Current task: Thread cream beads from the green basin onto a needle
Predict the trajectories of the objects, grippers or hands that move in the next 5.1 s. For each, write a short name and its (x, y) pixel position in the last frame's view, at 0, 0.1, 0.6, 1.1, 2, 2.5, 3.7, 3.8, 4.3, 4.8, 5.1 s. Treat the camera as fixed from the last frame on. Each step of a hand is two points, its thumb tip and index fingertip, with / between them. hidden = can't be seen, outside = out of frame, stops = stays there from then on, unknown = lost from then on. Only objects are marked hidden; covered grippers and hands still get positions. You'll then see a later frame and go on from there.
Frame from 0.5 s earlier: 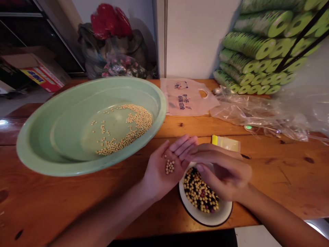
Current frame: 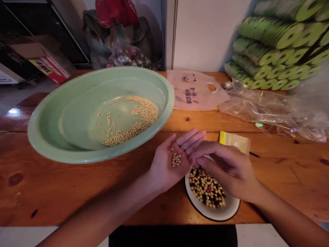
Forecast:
thin metal needle: hidden hidden hidden hidden (184, 154) (185, 155) hidden hidden (185, 153) (191, 159) (188, 163)
left hand: (180, 134)/(197, 129) (179, 134)/(197, 130) (179, 134)/(196, 129) (179, 133)/(196, 128) (178, 134)/(196, 128) (178, 134)/(197, 128) (179, 134)/(195, 129) (179, 134)/(196, 128) (182, 135)/(199, 131) (192, 143)/(198, 129) (182, 136)/(201, 133)
right hand: (199, 160)/(195, 161) (197, 162)/(192, 159) (195, 164)/(188, 165) (193, 171)/(194, 179) (192, 163)/(189, 164) (194, 163)/(191, 164) (206, 167)/(202, 177) (203, 167)/(201, 176) (195, 160)/(187, 157) (198, 164)/(192, 165) (195, 164)/(190, 166)

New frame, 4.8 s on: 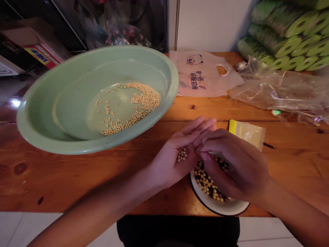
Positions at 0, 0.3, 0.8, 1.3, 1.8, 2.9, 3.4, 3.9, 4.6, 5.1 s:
thin metal needle: (198, 151) (194, 155) (190, 156) (191, 155) (189, 148) (235, 123) (209, 140) (190, 152) (189, 149) (190, 148)
left hand: (199, 132)/(206, 117) (187, 125)/(210, 121) (186, 124)/(211, 120) (186, 123)/(211, 120) (185, 123)/(210, 121) (185, 124)/(208, 119) (183, 124)/(205, 119) (181, 121)/(205, 118) stops
right hand: (206, 156)/(200, 157) (203, 156)/(196, 158) (196, 158)/(194, 160) (198, 157)/(194, 159) (196, 154)/(192, 152) (233, 130)/(229, 133) (229, 144)/(223, 155) (201, 156)/(196, 158) (200, 153)/(193, 154) (200, 152)/(192, 152)

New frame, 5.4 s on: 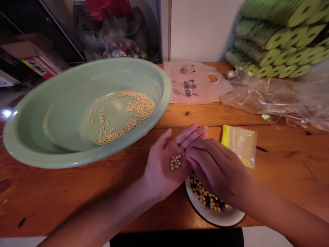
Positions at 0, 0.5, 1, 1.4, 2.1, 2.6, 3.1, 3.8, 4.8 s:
thin metal needle: (184, 157) (185, 156) (186, 155) (184, 158) (183, 158) (184, 158) (208, 148) hidden hidden
left hand: (176, 131)/(198, 126) (194, 155)/(199, 129) (194, 148)/(204, 129) (183, 134)/(205, 126) (177, 130)/(204, 126) (177, 132)/(204, 127) (181, 131)/(202, 124) unknown
right hand: (195, 159)/(186, 159) (195, 151)/(193, 160) (193, 158)/(192, 162) (193, 159)/(195, 167) (191, 159)/(187, 163) (192, 156)/(183, 157) (203, 154)/(191, 142) (208, 152)/(199, 159) (195, 165)/(181, 163)

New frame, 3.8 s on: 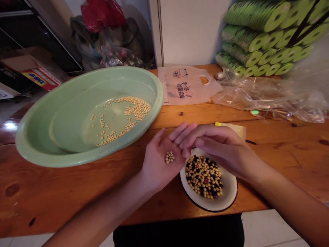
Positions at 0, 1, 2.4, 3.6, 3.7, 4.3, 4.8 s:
right hand: (194, 143)/(186, 149) (187, 158)/(175, 158) (186, 161)/(184, 170) (194, 154)/(188, 158) (193, 151)/(188, 156) (184, 162)/(182, 167) (182, 166)/(182, 171)

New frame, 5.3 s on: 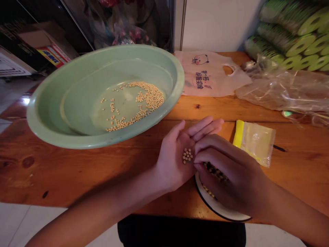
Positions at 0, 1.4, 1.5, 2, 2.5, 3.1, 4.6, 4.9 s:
thin metal needle: (193, 160) (227, 144) (236, 142) hidden hidden (194, 153) (196, 155) (194, 154)
left hand: (189, 121)/(213, 117) (187, 122)/(208, 111) (189, 121)/(209, 112) (185, 123)/(208, 115) unknown
right hand: (200, 166)/(198, 171) (226, 146)/(218, 138) (231, 145)/(222, 141) (241, 150)/(246, 154) (214, 158)/(207, 151) (204, 155)/(199, 160) (205, 156)/(202, 163) (203, 155)/(198, 159)

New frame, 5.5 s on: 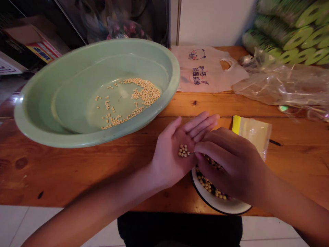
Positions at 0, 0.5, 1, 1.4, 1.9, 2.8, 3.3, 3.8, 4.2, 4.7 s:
thin metal needle: (192, 152) (195, 151) (190, 152) (190, 150) (190, 150) (194, 144) (234, 129) (214, 138) (202, 142) (190, 147)
left hand: (185, 117)/(209, 113) (185, 118)/(208, 114) (182, 117)/(207, 111) (184, 118)/(208, 112) (185, 120)/(208, 112) (190, 122)/(212, 115) (189, 120)/(206, 111) (187, 121)/(208, 114) (185, 121)/(206, 114) (185, 126)/(209, 108)
right hand: (202, 154)/(199, 161) (204, 152)/(201, 159) (200, 152)/(194, 156) (199, 151)/(191, 150) (198, 151)/(192, 152) (201, 147)/(193, 148) (227, 135)/(227, 141) (225, 136)/(229, 146) (221, 155)/(220, 164) (203, 149)/(195, 152)

